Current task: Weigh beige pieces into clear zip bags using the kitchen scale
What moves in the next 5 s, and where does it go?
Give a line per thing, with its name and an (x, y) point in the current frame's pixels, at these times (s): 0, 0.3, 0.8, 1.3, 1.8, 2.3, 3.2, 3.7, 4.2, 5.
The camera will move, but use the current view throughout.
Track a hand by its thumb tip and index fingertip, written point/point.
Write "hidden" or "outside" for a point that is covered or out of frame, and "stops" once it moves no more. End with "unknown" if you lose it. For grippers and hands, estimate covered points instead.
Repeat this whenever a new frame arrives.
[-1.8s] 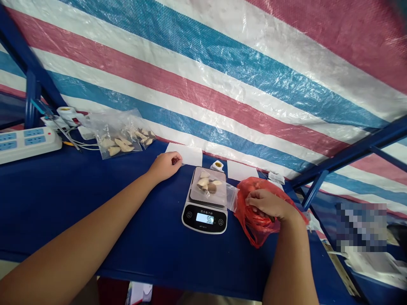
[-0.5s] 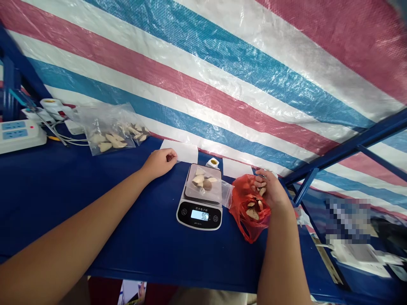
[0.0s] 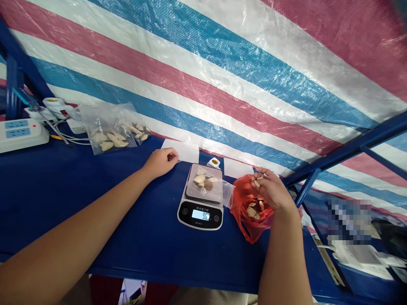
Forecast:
small beige pieces: (259, 179) (254, 176) (232, 174) (213, 187) (213, 187) (213, 187) (214, 187) (252, 182) hidden hidden
left hand: (177, 159)/(177, 160) (177, 159)/(177, 160) (178, 159)/(178, 160) (178, 159)/(178, 160) (178, 159)/(178, 160) (178, 159)/(177, 160) (178, 159)/(178, 160) (178, 159)/(177, 160) (178, 159)/(177, 160) (169, 161)/(165, 165)
right hand: (256, 183)/(258, 170) (248, 176)/(251, 169) (229, 174)/(229, 170) (227, 172)/(226, 168) (230, 171)/(229, 170) (227, 174)/(227, 171) (218, 187)/(214, 182) (252, 182)/(254, 178) (258, 191)/(254, 186) (243, 191)/(239, 188)

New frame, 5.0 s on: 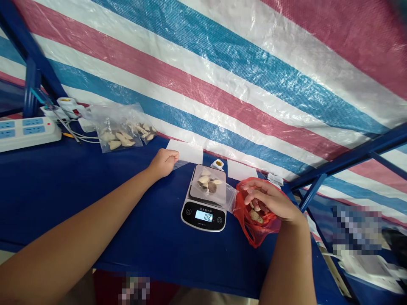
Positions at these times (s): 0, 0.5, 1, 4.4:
left hand: (174, 161)/(170, 164) (175, 157)/(175, 161) (175, 157)/(177, 161) outside

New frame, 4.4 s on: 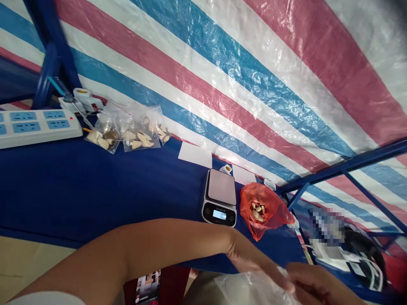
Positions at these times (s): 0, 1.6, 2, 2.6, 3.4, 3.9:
clear zip bag: (254, 290) (244, 268) (243, 270) (243, 269) (243, 271) (239, 272)
left hand: (285, 297)/outside (276, 273)/(277, 265) (273, 278)/(277, 267) (277, 273)/(276, 266) (274, 278)/(275, 261) (265, 284)/(274, 268)

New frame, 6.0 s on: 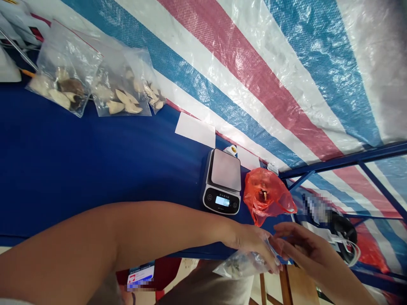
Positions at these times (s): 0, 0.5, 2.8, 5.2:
clear zip bag: (244, 263) hidden (241, 263) (229, 176)
handful of beige pieces: (235, 268) hidden (235, 266) (224, 173)
right hand: (275, 239)/(269, 233) (275, 233)/(269, 226) (261, 177)/(262, 178) (263, 182)/(261, 182)

